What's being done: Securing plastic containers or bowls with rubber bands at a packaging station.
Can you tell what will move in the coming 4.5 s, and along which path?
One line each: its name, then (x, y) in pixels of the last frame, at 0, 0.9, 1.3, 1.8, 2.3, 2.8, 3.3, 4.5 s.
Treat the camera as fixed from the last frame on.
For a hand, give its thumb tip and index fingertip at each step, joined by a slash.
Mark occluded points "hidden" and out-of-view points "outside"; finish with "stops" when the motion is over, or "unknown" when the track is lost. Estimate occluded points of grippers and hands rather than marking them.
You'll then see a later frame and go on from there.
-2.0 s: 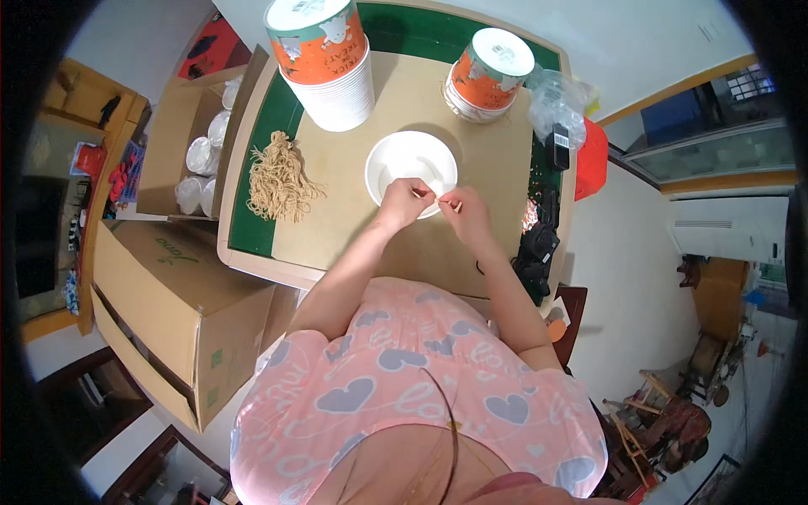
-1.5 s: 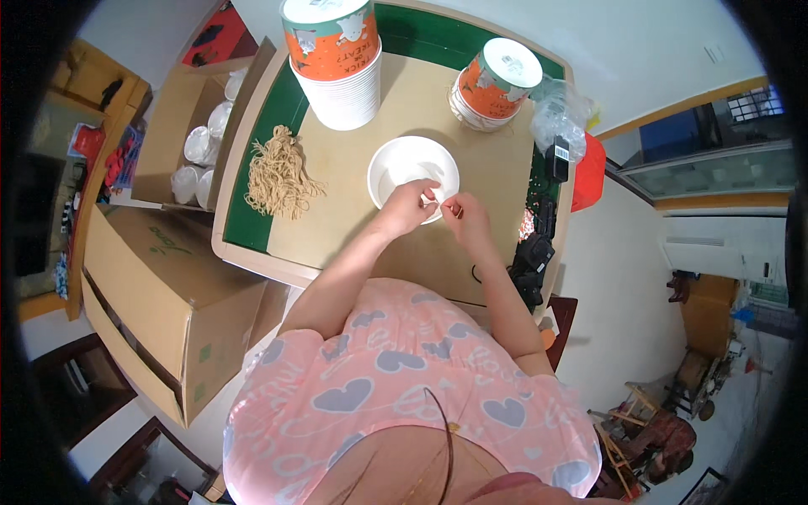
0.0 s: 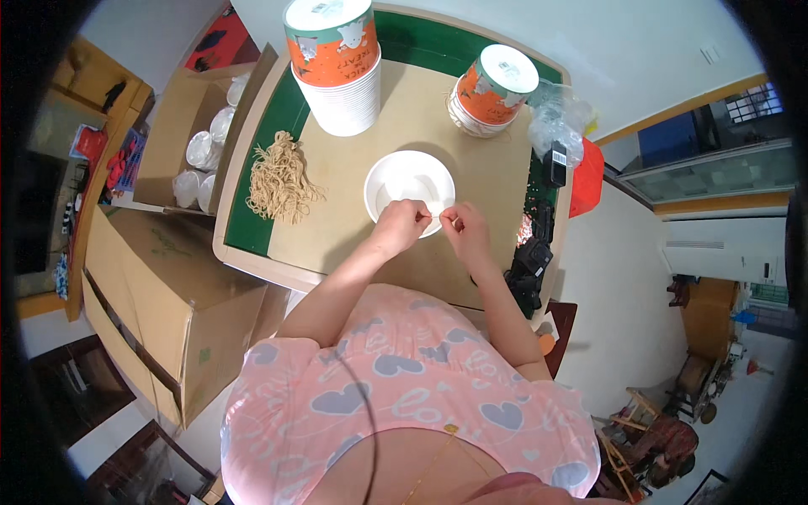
orange and green paper bucket with white interior: (409, 189) (405, 191) (426, 179) (428, 173) (433, 164) (433, 168) (433, 168) (445, 156)
tan twine string: (436, 217) (448, 230) (437, 198) (423, 170) (428, 150) (434, 167) (439, 186) (397, 137)
left hand: (426, 217)/(424, 215) (445, 239)/(445, 245) (399, 226)/(397, 231) (382, 177)/(388, 181) (402, 171)/(410, 175) (419, 200)/(429, 194) (430, 227)/(435, 227) (436, 179)/(439, 172)
right hand: (442, 219)/(447, 217) (445, 230)/(448, 223) (477, 180)/(478, 174) (445, 214)/(440, 205) (458, 196)/(452, 185) (418, 239)/(411, 233) (420, 239)/(421, 224) (378, 267)/(368, 246)

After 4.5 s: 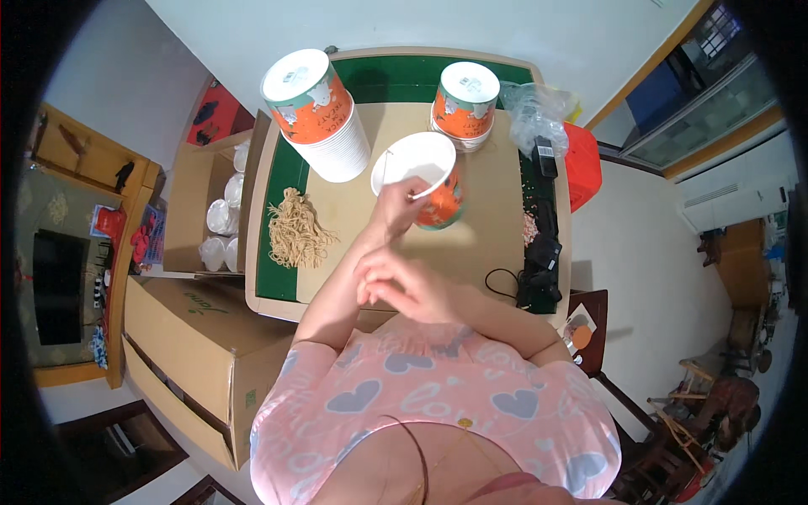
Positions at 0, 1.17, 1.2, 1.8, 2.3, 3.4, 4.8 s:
orange and green paper bucket with white interior: (420, 178) (422, 206) (421, 205) (416, 197) (416, 196) (417, 196) (423, 202)
tan twine string: (385, 172) (407, 211) (408, 210) (431, 221) (432, 238) (437, 235) (401, 202)
left hand: (428, 201)/(429, 193) (431, 222)/(432, 214) (431, 223)/(433, 215) (434, 227)/(432, 218) (423, 226)/(420, 233) (434, 228)/(433, 214) (433, 225)/(437, 211)
right hand: (379, 283)/(367, 266) (452, 211)/(451, 211) (450, 210)/(449, 210) (449, 224)/(448, 223) (445, 244)/(446, 245) (451, 224)/(451, 224) (447, 218)/(447, 219)

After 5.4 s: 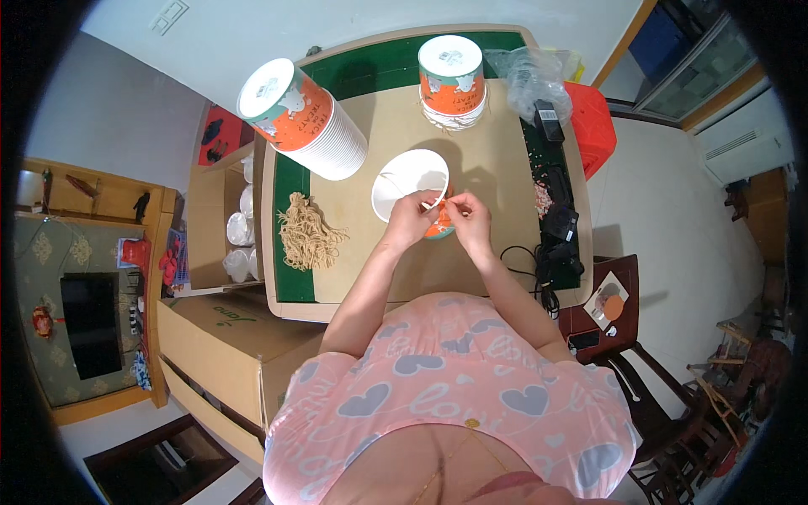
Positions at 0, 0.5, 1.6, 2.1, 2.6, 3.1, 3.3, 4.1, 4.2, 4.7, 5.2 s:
orange and green paper bucket with white interior: (413, 191) (415, 191) (416, 195) (415, 196) (421, 189) (422, 189) (423, 188) (421, 190) (420, 190) (422, 191) (429, 194)
tan twine string: (399, 188) (399, 187) (402, 193) (398, 190) (414, 188) (426, 196) (427, 195) (445, 207) (447, 206) (448, 210) (459, 208)
left hand: (437, 209)/(440, 195) (439, 211)/(442, 197) (443, 213)/(444, 209) (439, 195)/(437, 183) (453, 211)/(450, 205) (453, 212)/(452, 211) (452, 211)/(451, 209) (448, 213)/(448, 191) (446, 215)/(449, 187) (443, 212)/(441, 205) (446, 222)/(453, 216)
right hand: (448, 204)/(449, 203) (450, 206)/(450, 206) (454, 212)/(455, 206) (451, 210)/(455, 206) (454, 205)/(456, 206) (465, 195)/(461, 183) (470, 198)/(466, 186) (464, 198)/(464, 195) (463, 201)/(463, 197) (461, 207)/(462, 205) (465, 205)/(467, 203)

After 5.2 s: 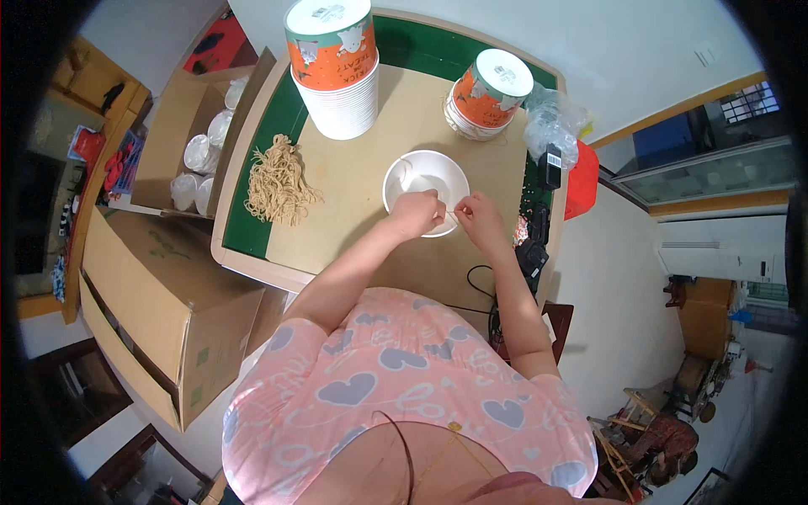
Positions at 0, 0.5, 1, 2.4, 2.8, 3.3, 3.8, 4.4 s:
orange and green paper bucket with white interior: (425, 188) (420, 186) (419, 186) (418, 194) (411, 202) stops
tan twine string: (449, 212) (444, 212) (448, 214) (435, 212) (431, 222) stops
left hand: (431, 221)/(440, 217) (443, 209)/(444, 212) (442, 213)/(441, 212) (428, 214)/(426, 213) (423, 218)/(423, 218) (419, 220)/(420, 220) (421, 220)/(421, 221) (418, 214)/(416, 213)
right hand: (458, 212)/(459, 211) (451, 216)/(453, 211) (453, 218)/(452, 208) (438, 221)/(443, 217) (436, 228)/(443, 221) (431, 227)/(436, 223) stops

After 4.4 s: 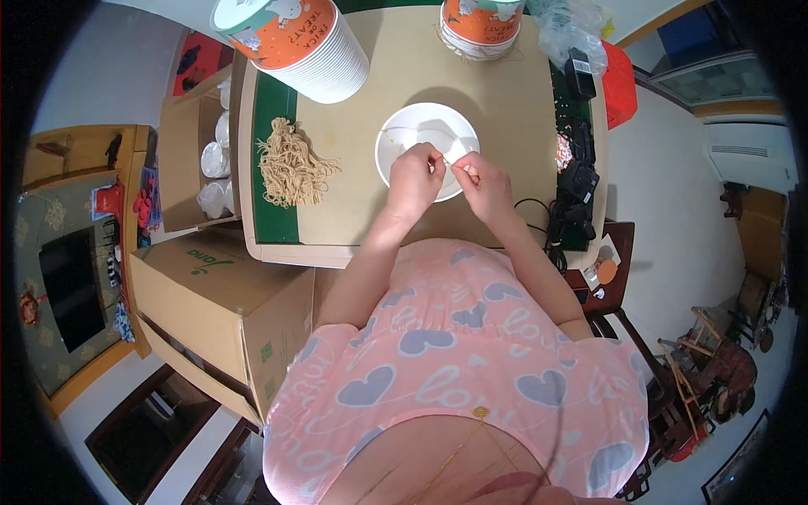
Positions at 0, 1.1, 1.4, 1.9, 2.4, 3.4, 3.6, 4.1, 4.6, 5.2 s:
orange and green paper bucket with white interior: (427, 149) (430, 159) (441, 176) (443, 179) (444, 188) (441, 183) (445, 179) outside outside outside
tan twine string: (448, 163) (466, 158) (475, 160) (480, 169) (452, 163) (427, 132) (437, 103) (475, 1) hidden hidden
left hand: (439, 159)/(437, 159) (463, 157)/(459, 158) (467, 159)/(461, 159) (469, 190)/(465, 191) (437, 176)/(441, 180) (388, 151)/(396, 151) (395, 170)/(394, 172) (418, 13)/outside outside (492, 27)/outside
right hand: (456, 171)/(461, 167) (475, 161)/(477, 155) (482, 164)/(482, 157) (488, 156)/(492, 153) (479, 156)/(478, 147) (467, 126)/(464, 130) (473, 149)/(474, 155) outside outside outside

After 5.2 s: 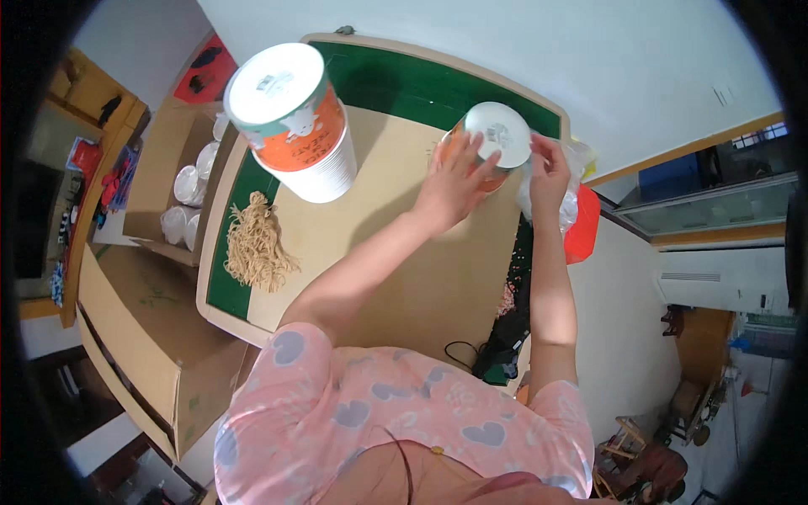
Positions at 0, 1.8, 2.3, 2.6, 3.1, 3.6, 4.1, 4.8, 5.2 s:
orange and green paper bucket with white interior: (285, 107) (400, 296) stops
tan twine string: hidden hidden hidden hidden (349, 340) (406, 354) (406, 356) (400, 341) (399, 349)
left hand: (483, 189)/(496, 157) (280, 274)/(280, 273) (263, 225)/(260, 223) (259, 225)/(261, 226) (338, 336)/(339, 336) (363, 372)/(360, 369) (353, 358)/(348, 355) (397, 343)/(391, 353) (394, 351)/(391, 351)
right hand: (539, 155)/(536, 137) (441, 298)/(449, 278) (474, 316)/(486, 294) (470, 324)/(476, 306) (391, 339)/(374, 331) (431, 326)/(418, 330) (425, 333)/(412, 339) (402, 350)/(403, 346) (403, 354)/(406, 353)

